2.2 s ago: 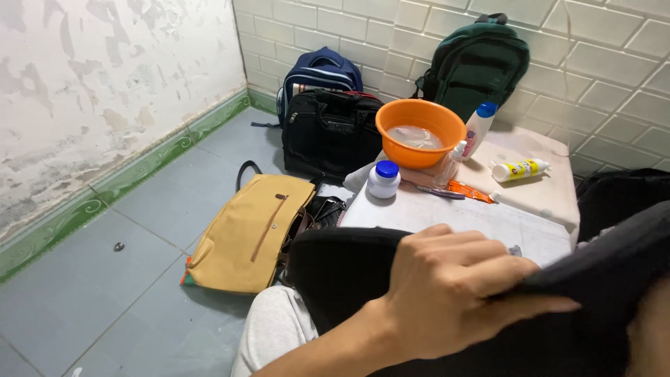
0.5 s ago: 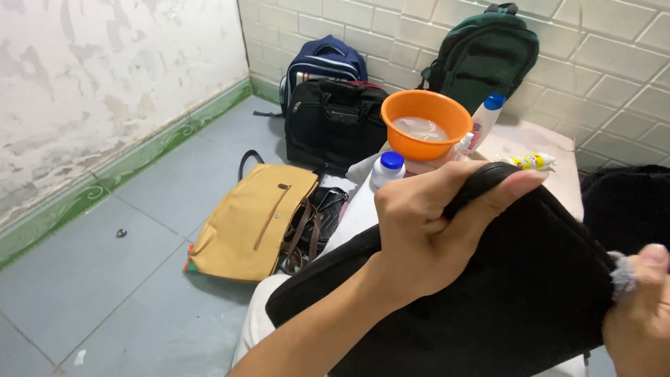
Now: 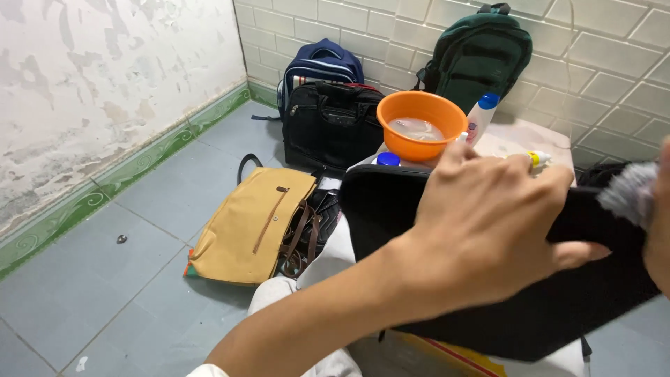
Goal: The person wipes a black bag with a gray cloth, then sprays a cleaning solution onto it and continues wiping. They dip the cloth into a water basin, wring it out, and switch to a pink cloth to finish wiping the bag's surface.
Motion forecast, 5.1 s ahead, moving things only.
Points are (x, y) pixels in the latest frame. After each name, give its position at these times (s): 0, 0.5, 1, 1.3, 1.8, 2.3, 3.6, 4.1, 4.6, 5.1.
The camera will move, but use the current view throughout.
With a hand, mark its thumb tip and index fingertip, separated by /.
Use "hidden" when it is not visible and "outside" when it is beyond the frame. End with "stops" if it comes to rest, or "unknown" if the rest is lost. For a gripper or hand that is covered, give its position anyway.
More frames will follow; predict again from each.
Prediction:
black laptop sleeve bag: (513, 288) (502, 281) (547, 281) (475, 275) (480, 317) (463, 285) (479, 274) (454, 242) stops
gray cloth: (631, 196) (624, 182) (562, 172) (524, 263) (441, 236) (533, 253) (546, 191) (457, 123) (408, 134) (415, 113)
pink cloth: hidden hidden (609, 212) (577, 221) (545, 229) (527, 235) (570, 204) hidden hidden hidden
left hand: (599, 253)/(536, 197) (585, 205)/(543, 200) (519, 201)/(524, 168) (444, 190)/(437, 206) (406, 217)/(396, 233) (400, 210)/(392, 226) (401, 203)/(396, 206) (421, 234)/(411, 208) stops
right hand: (643, 194)/(660, 147) outside/(612, 162) (520, 221)/(547, 177) (513, 277)/(528, 259) (422, 252)/(429, 229) (545, 227)/(535, 229) (554, 175)/(557, 153) (452, 108)/(454, 105) (404, 141)/(409, 125) (406, 113)/(413, 119)

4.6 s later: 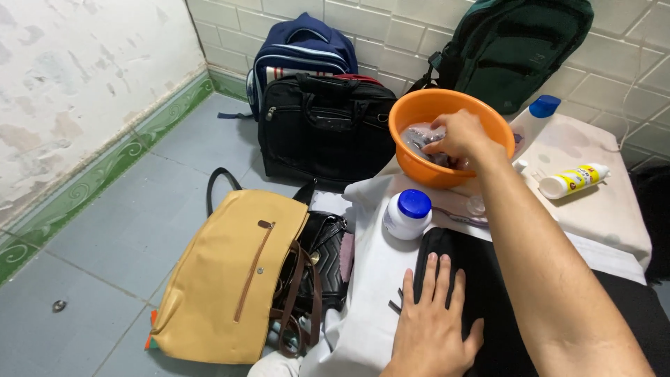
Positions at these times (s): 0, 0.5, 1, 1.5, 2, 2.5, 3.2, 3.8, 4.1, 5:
gray cloth: (431, 145) (447, 118) (461, 123) (469, 115) (474, 138) (479, 160) (470, 118) hidden hidden (529, 209)
right hand: (428, 155)/(431, 130) (434, 119)/(444, 128) (459, 99)/(457, 110) (457, 101)/(449, 126) (474, 95)/(474, 105) (463, 154)/(450, 143) (476, 137)/(467, 129) (453, 75)/(461, 115) (463, 75)/(463, 111) (506, 186)/(516, 183)

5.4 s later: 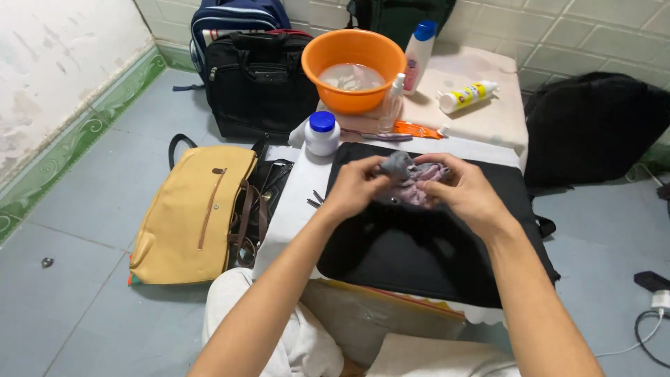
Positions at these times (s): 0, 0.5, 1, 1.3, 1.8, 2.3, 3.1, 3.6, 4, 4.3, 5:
black laptop sleeve bag: (434, 232) (434, 232) (434, 232) (434, 232) (434, 232) (434, 232) (446, 218) (439, 226) (444, 227) (445, 225) (441, 232)
gray cloth: (396, 171) (405, 181) (408, 204) (412, 207) (433, 220) (435, 255) hidden hidden hidden hidden hidden
pink cloth: (421, 184) (464, 197) (462, 219) (474, 210) (468, 234) (456, 234) (418, 179) (476, 182) (447, 230) (480, 175) (494, 190)
left hand: (391, 183)/(395, 168) (401, 183)/(401, 179) (430, 200)/(412, 195) (423, 169)/(409, 205) (445, 151)/(450, 187) (454, 214)/(462, 219) (364, 245)/(343, 210) (360, 249)/(346, 214) (357, 249)/(346, 211) (357, 248)/(347, 210) (355, 253)/(350, 215)
right hand: (416, 187)/(417, 157) (451, 194)/(463, 169) (448, 204)/(452, 184) (464, 208)/(467, 192) (455, 207)/(463, 199) (465, 212)/(457, 205) (379, 182)/(394, 166) (434, 174)/(457, 161) (418, 245)/(420, 219) (436, 161)/(458, 159) (453, 174)/(478, 174)

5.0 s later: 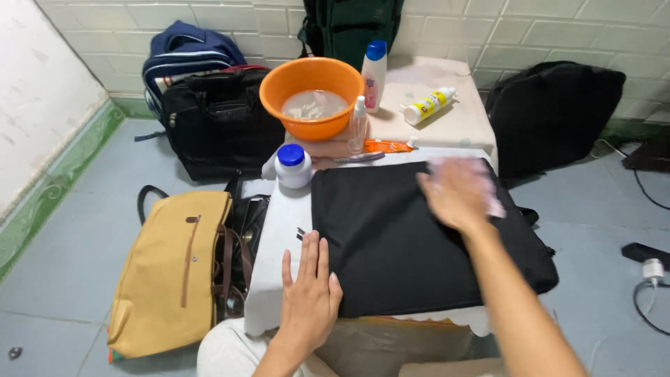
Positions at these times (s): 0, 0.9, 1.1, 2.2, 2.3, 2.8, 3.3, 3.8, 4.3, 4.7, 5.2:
black laptop sleeve bag: (421, 239) (426, 232) (427, 229) (411, 227) (410, 229) (411, 227) (419, 228) (416, 227) (419, 227) (426, 229) (424, 223)
pink cloth: (466, 185) (427, 183) (353, 232) (512, 231) (487, 238) (500, 219) (378, 206) (468, 170) (491, 185) (369, 202) (375, 263)
left hand: (334, 279)/(322, 241) (335, 277)/(322, 238) (335, 278)/(325, 247) (333, 277)/(316, 239) (332, 278)/(315, 239) (335, 278)/(318, 236) (329, 280)/(315, 235) (358, 310)/(320, 238) (340, 317)/(324, 237) (340, 320)/(325, 241) (343, 311)/(322, 240)
right hand: (422, 177)/(447, 171) (377, 181)/(394, 169) (319, 259)/(320, 229) (468, 223)/(500, 207) (431, 227)/(464, 214) (453, 219)/(473, 199) (338, 237)/(341, 202) (418, 167)/(442, 148) (448, 187)/(470, 167) (332, 229)/(341, 194) (331, 290)/(335, 254)

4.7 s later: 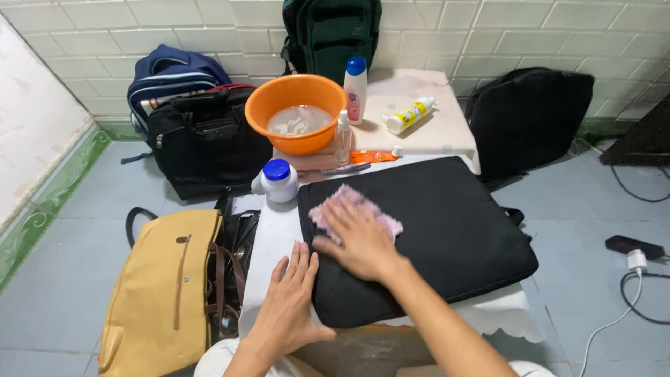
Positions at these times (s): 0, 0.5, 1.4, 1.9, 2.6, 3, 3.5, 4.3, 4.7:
black laptop sleeve bag: (410, 237) (408, 231) (408, 229) (407, 232) (407, 227) (409, 231) (404, 232) (405, 226) (405, 222)
pink cloth: (353, 214) (362, 274) (369, 236) (498, 236) (352, 277) (354, 195) (461, 178) (483, 220) (375, 255)
left hand: (332, 334)/(312, 255) (335, 325)/(309, 255) (339, 321)/(317, 253) (333, 320)/(320, 262) (321, 303)/(319, 265) (333, 319)/(320, 265) (336, 318)/(321, 262) (338, 321)/(325, 264) (344, 324)/(320, 262)
right hand: (318, 244)/(325, 208) (319, 304)/(322, 268) (319, 258)/(337, 225) (457, 227)/(476, 210) (303, 297)/(315, 259) (311, 205)/(329, 178) (417, 175)/(434, 158) (435, 223)/(454, 199) (325, 271)/(342, 234)

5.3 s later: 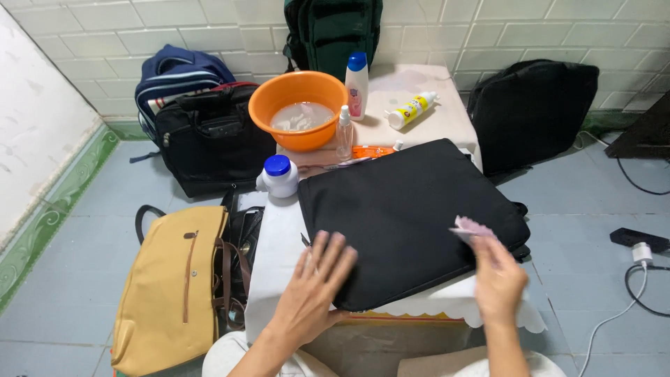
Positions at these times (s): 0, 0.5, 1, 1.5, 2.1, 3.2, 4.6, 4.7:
black laptop sleeve bag: (408, 222) (476, 159) (412, 237) (425, 242) stops
gray cloth: hidden (568, 336) (495, 201) hidden hidden hidden hidden hidden
pink cloth: (473, 230) outside (521, 298) (442, 212) (407, 203) (474, 230) (417, 186) (401, 189)
left hand: (344, 316)/(352, 250) (398, 171)/(395, 154) (325, 190)/(315, 195) (323, 203)/(318, 210) (325, 202)/(318, 209) (322, 205)/(316, 202) (323, 205)/(318, 208) (321, 204)/(318, 208)
right hand: (476, 244)/(478, 236) (594, 338)/(579, 319) (500, 212)/(500, 197) (406, 231)/(409, 205) (369, 228)/(372, 194) (483, 258)/(478, 229) (395, 189)/(393, 177) (398, 196)/(397, 183)

